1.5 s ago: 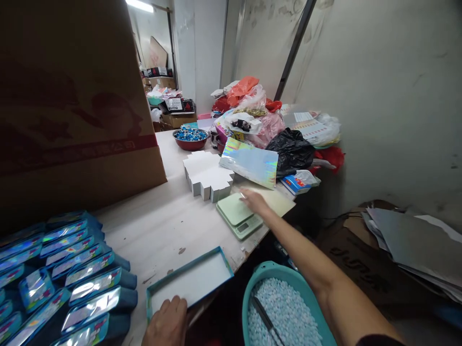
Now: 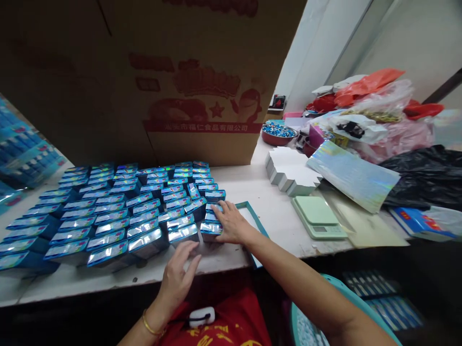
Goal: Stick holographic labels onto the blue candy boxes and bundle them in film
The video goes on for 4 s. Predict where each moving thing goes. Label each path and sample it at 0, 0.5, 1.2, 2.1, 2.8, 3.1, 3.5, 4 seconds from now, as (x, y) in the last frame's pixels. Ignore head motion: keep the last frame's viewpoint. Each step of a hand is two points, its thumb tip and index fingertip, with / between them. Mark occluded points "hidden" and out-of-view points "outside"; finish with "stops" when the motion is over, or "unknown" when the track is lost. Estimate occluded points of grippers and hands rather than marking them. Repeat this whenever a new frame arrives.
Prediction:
shallow teal cardboard tray: (253, 227) (253, 227) (243, 242) (241, 245) stops
bunch of three blue candy boxes: (213, 222) (229, 215) (240, 217) (245, 210) stops
bunch of three blue candy boxes: (181, 229) (181, 229) (181, 229) (178, 232) (189, 231) (195, 239) (197, 235) (198, 235)
single blue candy box: hidden hidden hidden hidden (197, 210) (207, 211) (214, 208) (220, 208)
left hand: (198, 257)/(201, 244) (219, 263)/(220, 246) (241, 270)/(237, 270) (186, 246)/(164, 226) (186, 246)/(176, 225) (197, 257)/(181, 222) (200, 257)/(187, 216) (199, 257)/(188, 218)
right hand: (212, 240)/(211, 205) (236, 233)/(226, 198) (250, 234)/(236, 203) (192, 245)/(181, 210) (201, 212)/(196, 209) (202, 221)/(199, 204) (217, 219)/(209, 207) (221, 192)/(215, 193)

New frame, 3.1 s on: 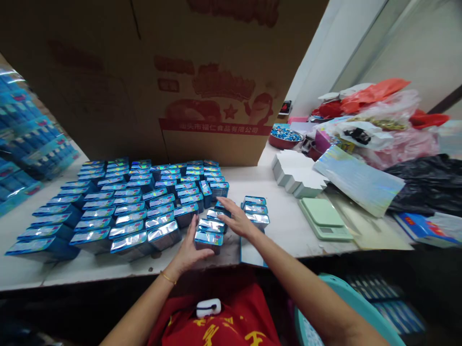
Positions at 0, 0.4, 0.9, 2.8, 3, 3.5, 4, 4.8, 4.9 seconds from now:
bunch of three blue candy boxes: (210, 232) (211, 229) (212, 229) (264, 254) (257, 236) stops
single blue candy box: (220, 207) (226, 205) (230, 205) (230, 205) (230, 205) (232, 207) (214, 207) (210, 208) (210, 208)
clear plastic film bag: hidden hidden hidden hidden hidden hidden (372, 220) (324, 213) (324, 218)
right hand: (218, 215)/(215, 199) (231, 215)/(222, 203) (234, 189)/(228, 190) (291, 254)/(286, 233) (282, 236)/(277, 222) (275, 234)/(276, 212) (364, 231)/(368, 228) (323, 234)/(313, 234) (314, 239)/(306, 241)

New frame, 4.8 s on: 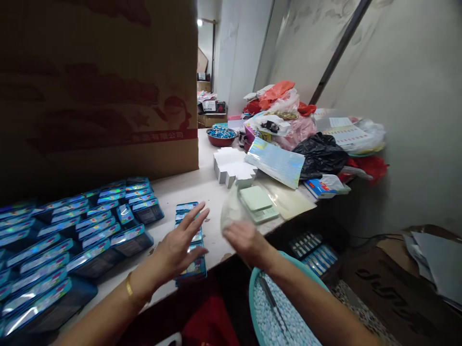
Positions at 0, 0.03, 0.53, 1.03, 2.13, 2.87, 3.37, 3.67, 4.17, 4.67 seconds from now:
clear plastic film bag: (234, 211) (233, 217) (200, 260) (191, 251) (237, 222) (169, 256) (180, 252) (179, 256) (171, 257) (179, 221)
left hand: (202, 247)/(208, 223) (203, 246)/(211, 227) (192, 248)/(198, 241) (165, 251)/(168, 228) (159, 239)/(163, 219) (154, 231)/(162, 219) (154, 294)/(158, 279) (150, 283)/(153, 289) (133, 288)/(137, 274) (150, 253)/(147, 240)
right hand: (233, 233)/(228, 235) (224, 243)/(221, 246) (181, 316)/(175, 315) (219, 248)/(213, 240) (268, 214)/(279, 205) (179, 307)/(168, 280) (175, 274)/(179, 282) (164, 287)/(176, 296) (212, 272)/(212, 277) (218, 241)/(214, 224)

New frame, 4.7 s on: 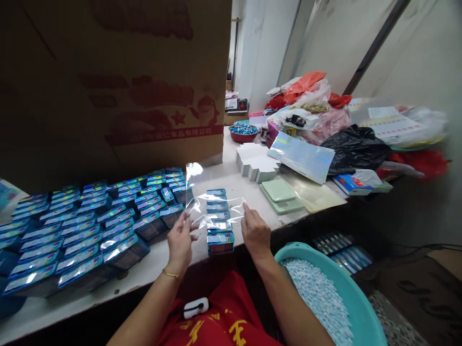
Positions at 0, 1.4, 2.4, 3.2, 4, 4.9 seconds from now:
bunch of three blue candy boxes: (217, 202) (217, 202) (223, 227) (223, 220) stops
bunch of three blue candy boxes: (220, 231) (220, 231) (216, 264) (214, 252) stops
clear plastic film bag: (214, 197) (216, 180) (223, 204) (226, 197) (231, 194) (229, 206)
left hand: (194, 218)/(190, 209) (204, 190)/(207, 196) unknown
right hand: (247, 216)/(243, 202) (230, 192)/(230, 191) (236, 214)/(241, 205) (241, 208)/(238, 212) (239, 221)/(235, 216) (239, 232)/(238, 239)

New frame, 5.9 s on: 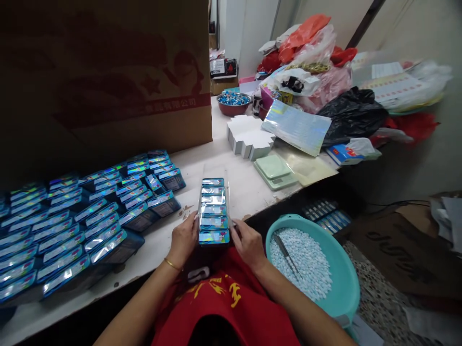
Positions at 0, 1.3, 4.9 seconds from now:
bunch of three blue candy boxes: (213, 191) (211, 179) hidden
bunch of three blue candy boxes: (214, 224) (211, 207) hidden
left hand: (197, 222)/(198, 214) (194, 231)/(193, 228) (132, 273)/(138, 259)
right hand: (233, 231)/(229, 231) (214, 246)/(210, 253) (252, 175)/(249, 176)

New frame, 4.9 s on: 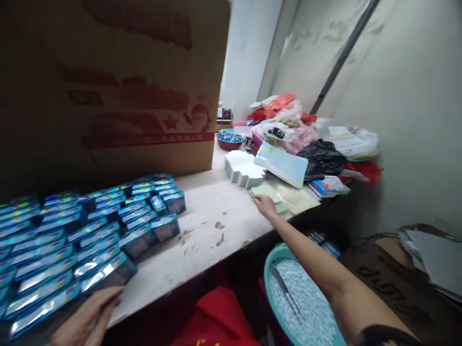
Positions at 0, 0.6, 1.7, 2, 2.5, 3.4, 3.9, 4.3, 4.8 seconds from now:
white die-cut cardboard tray blank: (245, 164) (253, 160) (228, 241) (224, 237) (219, 228) (220, 227) (215, 217) (213, 217) (210, 221)
left hand: (134, 299)/(144, 281) (198, 262)/(199, 245) (205, 277)/(212, 266) (211, 259)/(212, 262) (218, 250)/(215, 255) (221, 250)/(217, 254) (214, 250)/(217, 250) (213, 244)/(216, 242) (223, 252)/(220, 251)
right hand: (253, 201)/(250, 201) (242, 172)/(248, 170) (253, 272)/(240, 263) (238, 251)/(237, 254) (226, 247)/(226, 251) (237, 259)/(225, 245) (231, 247)/(222, 233) stops

